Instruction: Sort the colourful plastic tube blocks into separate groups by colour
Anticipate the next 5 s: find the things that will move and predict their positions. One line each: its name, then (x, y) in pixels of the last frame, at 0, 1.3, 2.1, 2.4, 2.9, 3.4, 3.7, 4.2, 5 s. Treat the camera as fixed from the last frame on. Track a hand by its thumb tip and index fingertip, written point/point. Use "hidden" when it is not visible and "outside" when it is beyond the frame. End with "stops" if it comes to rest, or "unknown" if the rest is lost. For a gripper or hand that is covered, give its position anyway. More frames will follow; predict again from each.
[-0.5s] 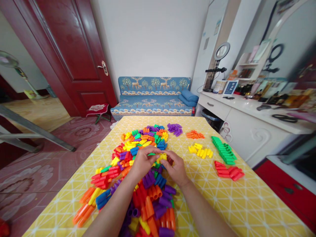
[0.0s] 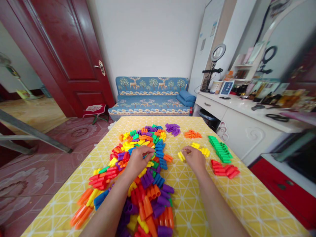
yellow tube block: (181, 156) (192, 154) stops
green tube block: hidden (146, 155) (147, 155) (147, 155) (151, 155) (155, 158) (157, 156) (210, 140) (214, 142)
left hand: (153, 153)/(155, 153) (148, 157)/(151, 156) (150, 155)/(151, 154) (150, 156)/(151, 154) (149, 154)/(151, 150) (154, 158)/(158, 157) (152, 157)/(157, 155) (151, 156)/(153, 157) (143, 151)/(148, 148)
right hand: (183, 151)/(182, 151) (162, 156)/(162, 153) (163, 156)/(162, 154) (162, 155)/(162, 153) (159, 159)/(158, 155) (156, 160)/(153, 153) (156, 160)/(155, 151) (207, 141)/(209, 138) (167, 156)/(165, 151)

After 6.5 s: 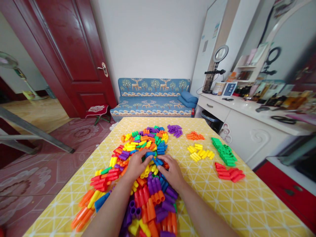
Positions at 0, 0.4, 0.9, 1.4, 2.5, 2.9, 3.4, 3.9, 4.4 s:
blue tube block: (159, 162) (162, 160) (163, 159) (177, 156) (199, 175) (205, 179) stops
blue tube block: (150, 155) (150, 156) (150, 156) (150, 155) (149, 156) (152, 156) (154, 159) (181, 158) (188, 172)
right hand: (159, 166)/(157, 157) (167, 158)/(163, 155) (163, 161)/(162, 157) (177, 158)/(177, 155) (194, 171)/(193, 173) (154, 163)/(153, 150) (153, 163)/(154, 159) (187, 160)/(182, 159) (182, 172)/(181, 168)

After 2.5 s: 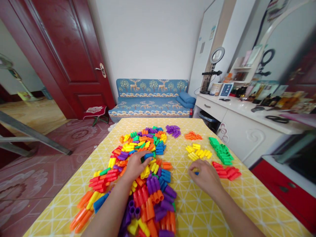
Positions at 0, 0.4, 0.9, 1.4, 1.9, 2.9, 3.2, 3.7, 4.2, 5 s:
blue tube block: (148, 156) (151, 156) (153, 159) (180, 158) (186, 171) (194, 172) (194, 172) (194, 172) hidden hidden
blue tube block: (165, 176) (165, 176) (165, 176) (165, 176) (165, 176) (167, 179) (171, 177) (178, 184) (183, 175) (194, 174)
right hand: (192, 170)/(191, 172) (153, 163)/(152, 150) (152, 163)/(153, 159) (185, 159)/(181, 158) (181, 171)/(179, 168) (170, 184)/(165, 176) (174, 172)/(173, 176) (176, 191)/(174, 179) (190, 180)/(181, 172) (190, 175)/(190, 171)

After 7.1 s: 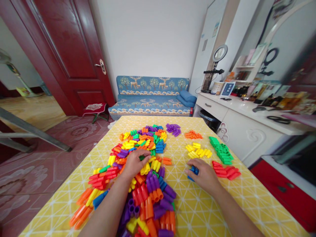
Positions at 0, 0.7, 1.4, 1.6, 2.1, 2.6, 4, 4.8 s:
orange tube block: (167, 161) (168, 158) (173, 163) (186, 137) (194, 134) (194, 133) (195, 133) hidden
right hand: (186, 170)/(187, 165) (168, 160)/(165, 158) (176, 166)/(171, 161) (185, 141)/(186, 138) (195, 134)/(197, 132) (193, 131)/(196, 129) (154, 167)/(153, 159) (157, 165)/(155, 158)

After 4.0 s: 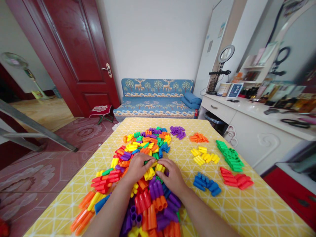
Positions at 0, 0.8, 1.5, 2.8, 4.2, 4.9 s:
yellow tube block: (160, 169) (163, 166) (162, 169) (164, 169) (169, 169) (169, 169)
orange tube block: hidden hidden hidden (158, 167) (207, 141) hidden
left hand: (154, 160)/(158, 161) (154, 160)/(155, 163) (153, 158)/(150, 167) (151, 161)/(154, 157) stops
right hand: (158, 172)/(156, 163) (161, 170)/(159, 162) (162, 174)/(157, 162) (161, 171)/(158, 165) (211, 143)/(208, 139) (197, 143)/(192, 140)

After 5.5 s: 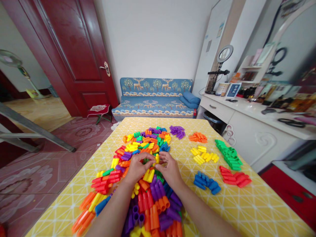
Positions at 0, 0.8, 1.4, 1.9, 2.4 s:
yellow tube block: (170, 169) (170, 169) (170, 169) (167, 160) (159, 163)
yellow tube block: (157, 159) (201, 146) (202, 149) stops
left hand: (154, 161)/(155, 161) (154, 160)/(154, 161) (155, 159)/(154, 161) (155, 160)/(156, 161) (155, 160)/(156, 155)
right hand: (156, 165)/(159, 154) (201, 149)/(199, 144) (177, 170)/(170, 160) (167, 162)/(166, 160) (160, 162)/(160, 157)

